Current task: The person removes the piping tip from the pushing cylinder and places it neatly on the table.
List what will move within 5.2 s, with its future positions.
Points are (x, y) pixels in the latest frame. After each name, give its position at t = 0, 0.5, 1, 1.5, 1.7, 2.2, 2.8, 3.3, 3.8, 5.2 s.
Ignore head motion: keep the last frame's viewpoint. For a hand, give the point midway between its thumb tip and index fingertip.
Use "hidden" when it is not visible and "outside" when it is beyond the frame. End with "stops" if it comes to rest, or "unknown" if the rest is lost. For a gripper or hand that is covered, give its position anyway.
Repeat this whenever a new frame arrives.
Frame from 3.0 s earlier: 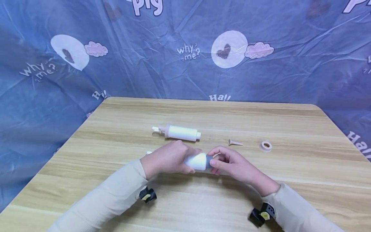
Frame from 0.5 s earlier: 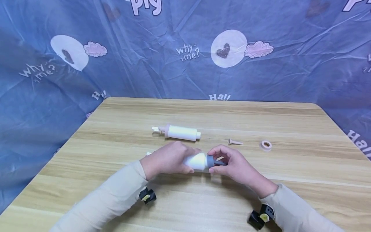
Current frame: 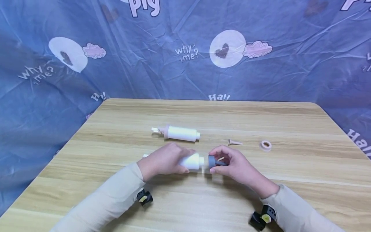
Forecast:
white piping cylinder with blue-gray plunger: (180, 161) (179, 162) (178, 163) (178, 163) (178, 163) (176, 155) (175, 155) (175, 152) (174, 148) (174, 148)
blue-gray screw ring: (212, 162) (213, 161) (212, 162) (212, 162) (212, 163) (211, 162) (212, 162) (212, 161) (213, 158) (206, 156)
blue-gray piping tip: (221, 163) (222, 163) (222, 164) (222, 164) (221, 165) (220, 163) hidden hidden hidden (214, 160)
left hand: (196, 163) (193, 165) (193, 167) (192, 168) (193, 166) (200, 161) (197, 158) (203, 157) (216, 161) (209, 158)

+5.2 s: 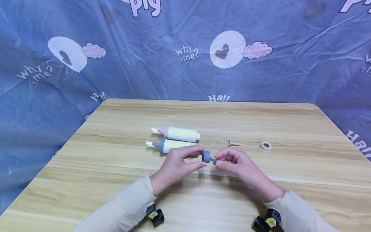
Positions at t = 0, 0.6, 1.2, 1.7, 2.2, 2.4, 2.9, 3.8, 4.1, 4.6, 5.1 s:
blue-gray screw ring: (206, 157) (205, 157) (206, 158) (209, 160) (209, 161) (209, 161) (209, 160) (210, 159) (218, 161) (235, 159) (258, 153)
blue-gray piping tip: (214, 160) (214, 157) (211, 158) (202, 160) (200, 161) (200, 161) (200, 160) (202, 160) (209, 162) (221, 160) (233, 154)
left hand: (210, 159) (208, 158) (209, 160) (211, 161) (211, 162) (211, 162) (212, 161) (213, 162) (220, 163) (231, 160) (242, 155)
right hand: (220, 163) (223, 157) (220, 159) (218, 161) (217, 165) (217, 165) (215, 160) (214, 163) (221, 164) (241, 159) (262, 153)

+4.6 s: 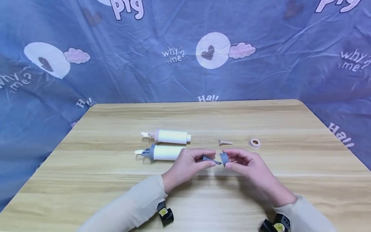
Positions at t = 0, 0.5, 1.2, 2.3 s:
blue-gray screw ring: (224, 159) (247, 151) (260, 154) (259, 155)
blue-gray piping tip: (211, 160) (222, 153) (230, 153) (228, 156)
left hand: (221, 160) (231, 155) (240, 155) (237, 160)
right hand: (230, 159) (250, 151) (263, 153) (262, 155)

